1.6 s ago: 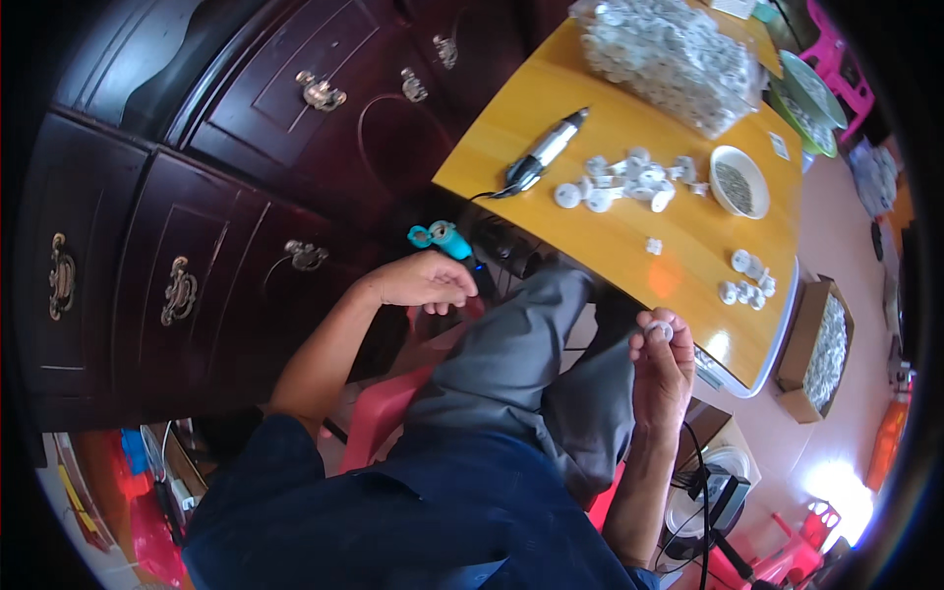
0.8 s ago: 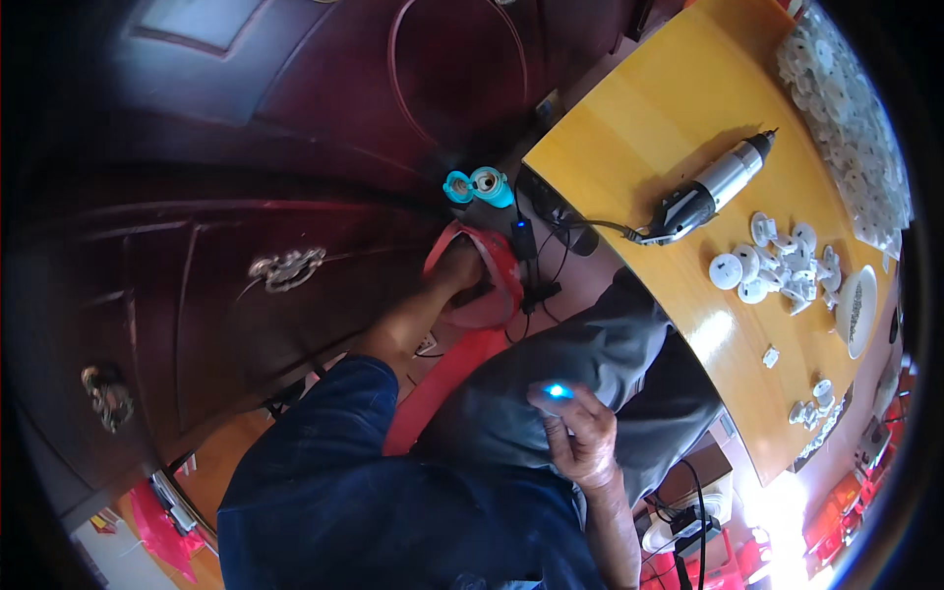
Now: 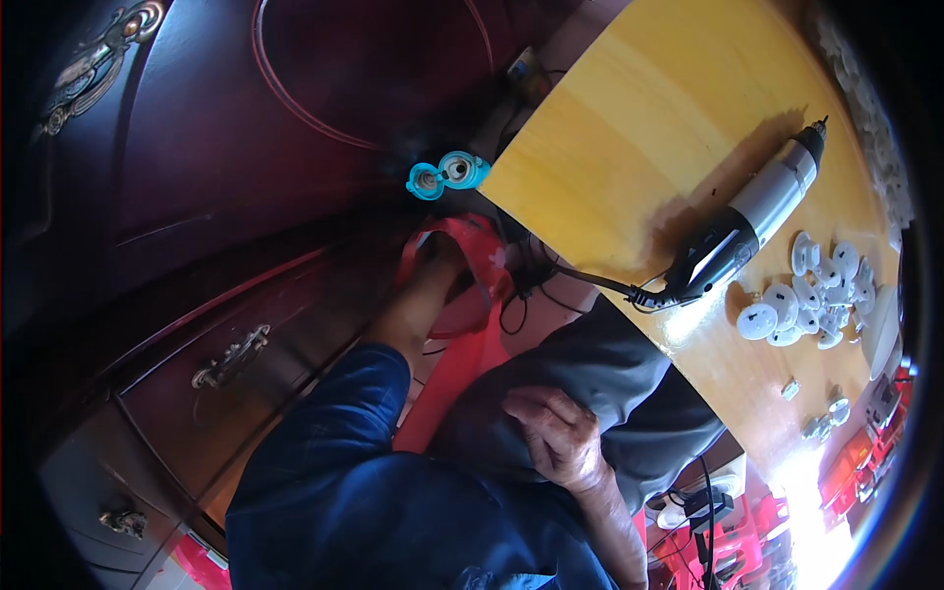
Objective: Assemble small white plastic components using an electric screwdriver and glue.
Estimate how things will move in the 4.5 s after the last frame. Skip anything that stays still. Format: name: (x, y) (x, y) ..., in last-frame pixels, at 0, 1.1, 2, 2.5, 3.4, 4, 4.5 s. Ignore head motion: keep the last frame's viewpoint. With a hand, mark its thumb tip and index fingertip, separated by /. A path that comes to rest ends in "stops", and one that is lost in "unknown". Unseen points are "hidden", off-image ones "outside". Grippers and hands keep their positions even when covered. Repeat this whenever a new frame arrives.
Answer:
round white plastic housing: hidden (540, 397) (621, 507) (615, 512) (604, 521) (622, 520) (624, 524)
small clear-handled screwdriver: hidden hidden (584, 565) (590, 564) (638, 549) (643, 559) (649, 571)
left hand: (488, 242)/(486, 223) (465, 268)/(463, 246) (609, 571)/(606, 555) (615, 570)/(607, 555) (654, 561)/(622, 544) (668, 566)/(634, 548) (659, 584)/(634, 561)
right hand: (525, 415)/(513, 405) (531, 402)/(524, 389) (610, 518)/(623, 488) (603, 526)/(621, 493) (602, 530)/(602, 503) (622, 533)/(620, 501) (621, 539)/(623, 503)

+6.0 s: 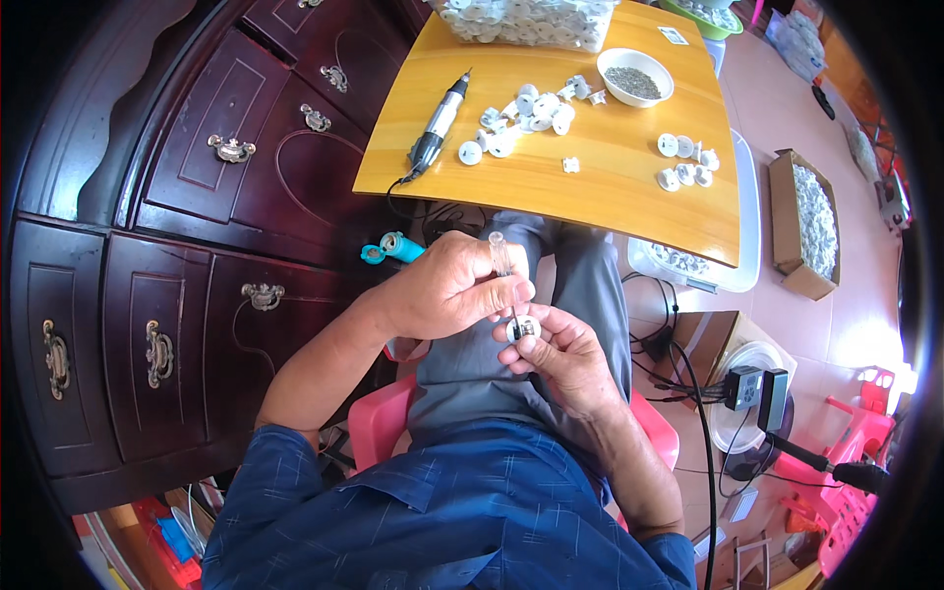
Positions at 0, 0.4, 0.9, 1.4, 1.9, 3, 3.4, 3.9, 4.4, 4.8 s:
round white plastic housing: (524, 329) (528, 332) (530, 319) (526, 329) (536, 320) (546, 304) (542, 304) (531, 317) (537, 314) (538, 313)
left hand: (532, 287)/(511, 301) (532, 262)/(516, 295) (540, 287)/(521, 298) (533, 270)/(516, 292) (536, 268)/(521, 293) (529, 282)/(522, 282) (524, 295)/(523, 290) (519, 304)/(518, 296) (520, 293)/(520, 296) (520, 292)/(522, 295)
right hand: (522, 336)/(507, 309) (527, 334)/(511, 313) (528, 334)/(519, 300) (525, 336)/(513, 308) (542, 320)/(523, 297) (570, 300)/(543, 281) (567, 301)/(541, 285) (556, 305)/(527, 296) (563, 303)/(530, 297) (564, 303)/(534, 296)

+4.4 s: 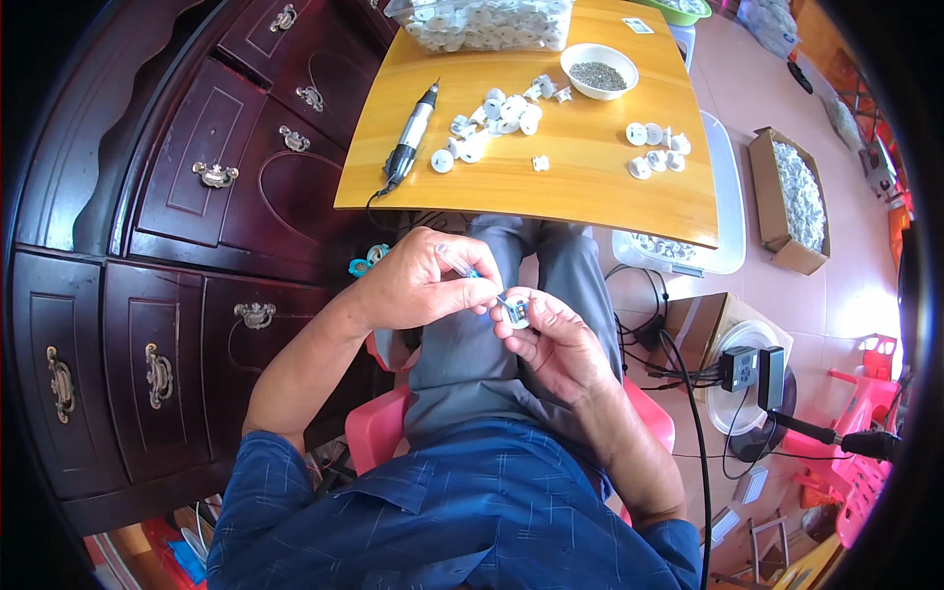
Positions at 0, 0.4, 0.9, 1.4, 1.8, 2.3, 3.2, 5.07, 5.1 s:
round white plastic housing: (516, 311) (517, 310) (524, 301) (536, 299) (576, 282) (577, 285) (554, 313) (546, 291) (545, 292)
small clear-handled screwdriver: (474, 276) (473, 272) (454, 218) (499, 171) (503, 163) stops
left hand: (494, 292)/(495, 295) (494, 290)/(497, 294) (474, 227)/(477, 219) (511, 206)/(513, 173) (516, 257)/(516, 221) (560, 315)/(563, 303) (540, 291)/(549, 285) (530, 292)/(533, 288) (529, 292)/(533, 288)
right hand: (541, 298)/(509, 296) (542, 299)/(512, 294) (548, 295)/(520, 281) (538, 298)/(526, 284) (581, 278)/(568, 262) (586, 278)/(572, 264) (562, 286)/(550, 300) (542, 298)/(539, 285) (541, 298)/(539, 287)

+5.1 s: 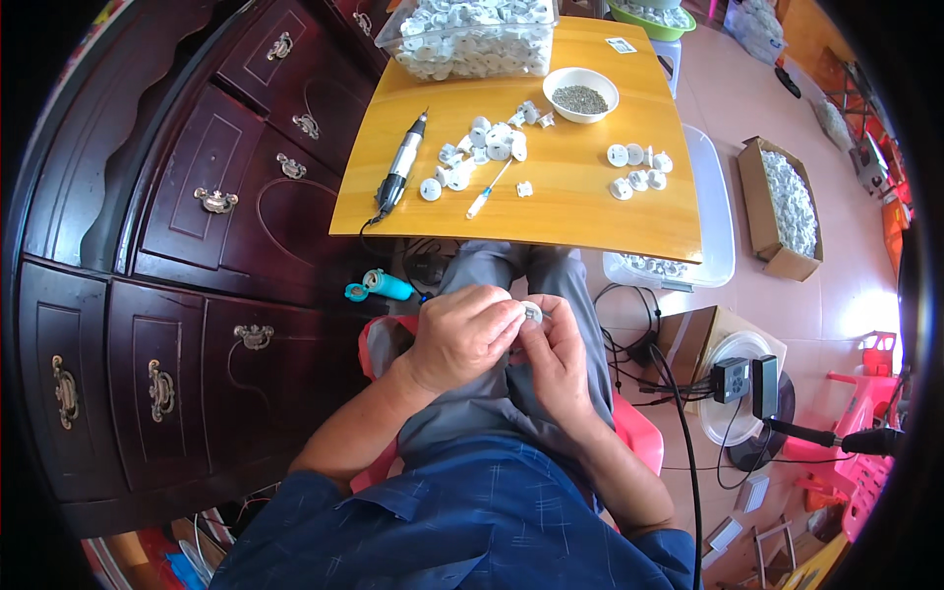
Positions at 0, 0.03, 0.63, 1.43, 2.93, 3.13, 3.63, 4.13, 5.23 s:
round white plastic housing: (529, 313) (529, 313) (513, 327) (509, 326) (537, 305) (534, 298) (521, 312) (533, 313) (542, 313)
small white plastic cover: (525, 189) (525, 189) (525, 189) (525, 189) (524, 196) (533, 254) (522, 305) (533, 310) (543, 310)
left hand: (514, 314)/(516, 310) (513, 314)/(515, 310) (500, 327)/(503, 317) (500, 323)/(496, 318) (517, 191)/(509, 189) (521, 247)/(519, 241) (523, 303)/(516, 293) (527, 304)/(523, 294) (539, 299)/(534, 291)
right hand: (526, 319)/(523, 307) (526, 320)/(523, 308) (514, 333)/(506, 307) (506, 334)/(499, 311) (543, 305)/(530, 282) (545, 304)/(533, 284) (542, 309)/(525, 293) (553, 307)/(532, 291) (569, 302)/(540, 287)

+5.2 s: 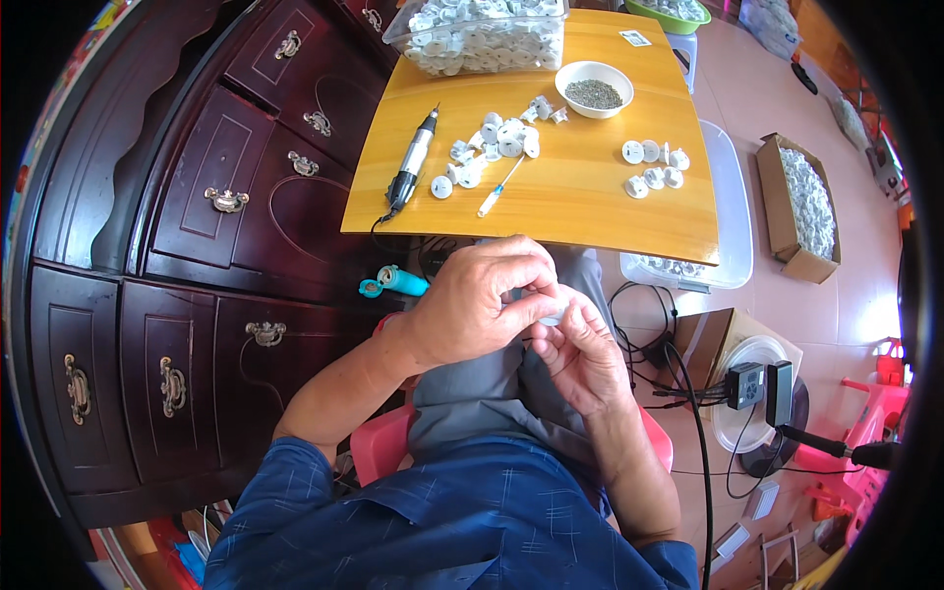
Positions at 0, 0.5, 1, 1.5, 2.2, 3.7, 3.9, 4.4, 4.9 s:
round white plastic housing: (552, 316) (542, 317) (544, 317) (540, 321) (562, 308) (603, 290) stops
silver and black electric screwdriver: (413, 161) (413, 161) (413, 161) (416, 156) (403, 256) (564, 383) (565, 382) (567, 385) (563, 368)
left hand: (548, 302)/(544, 294) (541, 304)/(539, 293) (510, 265)/(517, 243) (430, 172)/(402, 154) (400, 293)/(432, 244) (509, 406)/(555, 376) (514, 405)/(555, 376) (508, 414)/(556, 377) (530, 415)/(551, 330)
right hand: (580, 305)/(551, 289) (565, 315)/(548, 293) (542, 323)/(537, 296) (535, 326)/(531, 305) (556, 312)/(554, 292) (618, 289)/(607, 270) stops

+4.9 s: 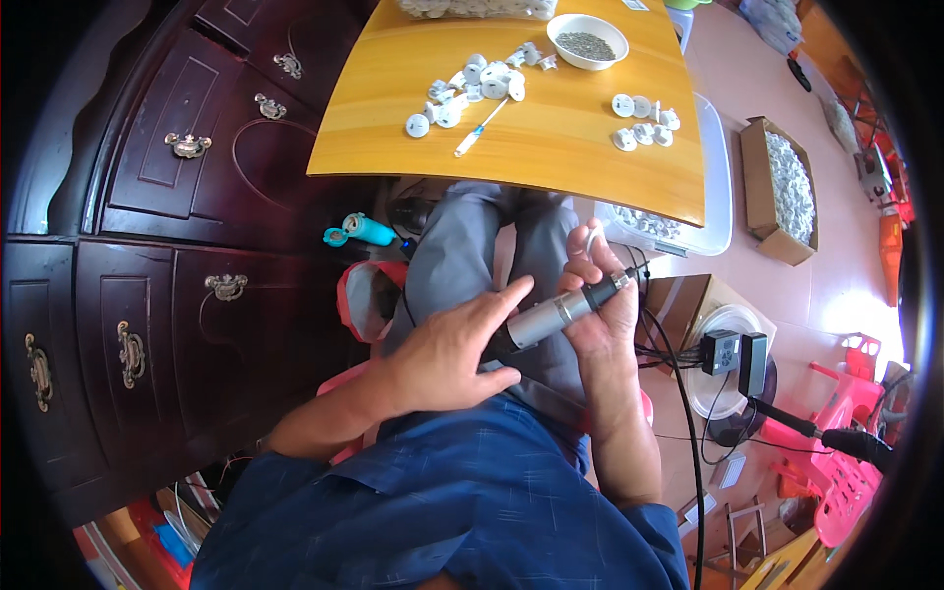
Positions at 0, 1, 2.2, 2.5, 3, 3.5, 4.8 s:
round white plastic housing: (592, 240) (588, 241) (580, 244) (577, 245) (598, 218) hidden hidden
silver and black electric screwdriver: (544, 320) (501, 324) (486, 326) (484, 329) (450, 335) (419, 325) (391, 302)
left hand: (508, 369)/(533, 278) (495, 377)/(504, 294) (484, 366)/(509, 312) (479, 372)/(511, 320) (437, 386)/(485, 331) (431, 374)/(464, 312) (417, 353)/(442, 301)
right hand: (604, 237)/(596, 220) (588, 241)/(590, 217) (573, 246)/(576, 221) (570, 248)/(572, 226) (585, 230)/(601, 195) (620, 141)/(672, 118) (594, 80)/(584, 72)

